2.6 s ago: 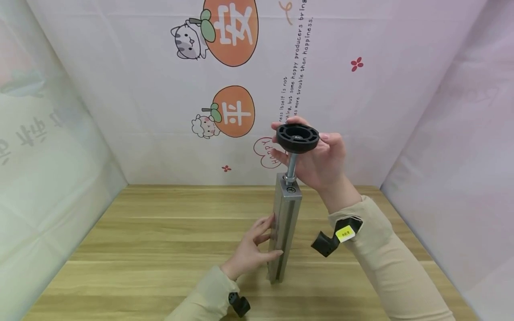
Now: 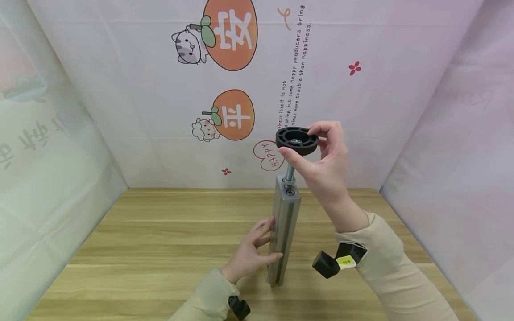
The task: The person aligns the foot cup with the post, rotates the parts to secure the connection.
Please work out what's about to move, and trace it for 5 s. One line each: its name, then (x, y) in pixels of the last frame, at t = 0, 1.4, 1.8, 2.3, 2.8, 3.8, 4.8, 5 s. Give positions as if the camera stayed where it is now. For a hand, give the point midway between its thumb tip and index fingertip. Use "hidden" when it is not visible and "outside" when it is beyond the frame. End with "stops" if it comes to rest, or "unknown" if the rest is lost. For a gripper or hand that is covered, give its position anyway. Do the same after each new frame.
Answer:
right hand: (299, 143) (307, 133) (308, 134) (307, 135) (308, 136) (304, 143) (304, 144) (312, 134)

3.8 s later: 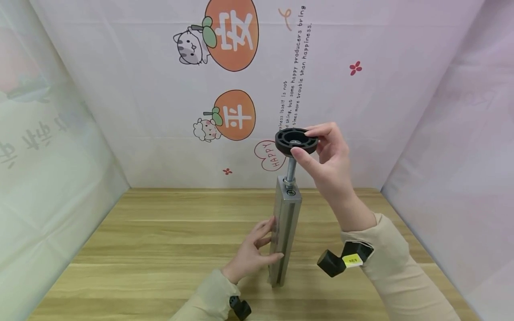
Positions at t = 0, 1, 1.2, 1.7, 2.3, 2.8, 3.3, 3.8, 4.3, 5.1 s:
right hand: (305, 142) (305, 143) (313, 133) (305, 124) (306, 133) (306, 137) (304, 138) (298, 146) (299, 145) (310, 129)

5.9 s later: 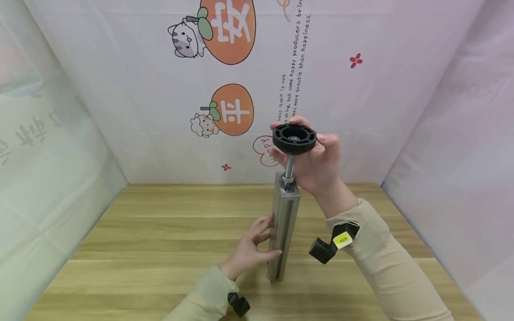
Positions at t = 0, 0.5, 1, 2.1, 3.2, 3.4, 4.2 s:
right hand: (309, 131) (307, 133) (306, 136) (299, 134) (309, 128) stops

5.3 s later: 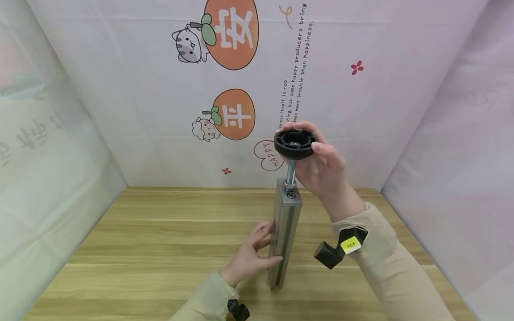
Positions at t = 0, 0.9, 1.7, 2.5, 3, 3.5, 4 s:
right hand: (308, 138) (302, 145) (292, 144) (310, 130) (308, 134) (310, 138) (308, 140)

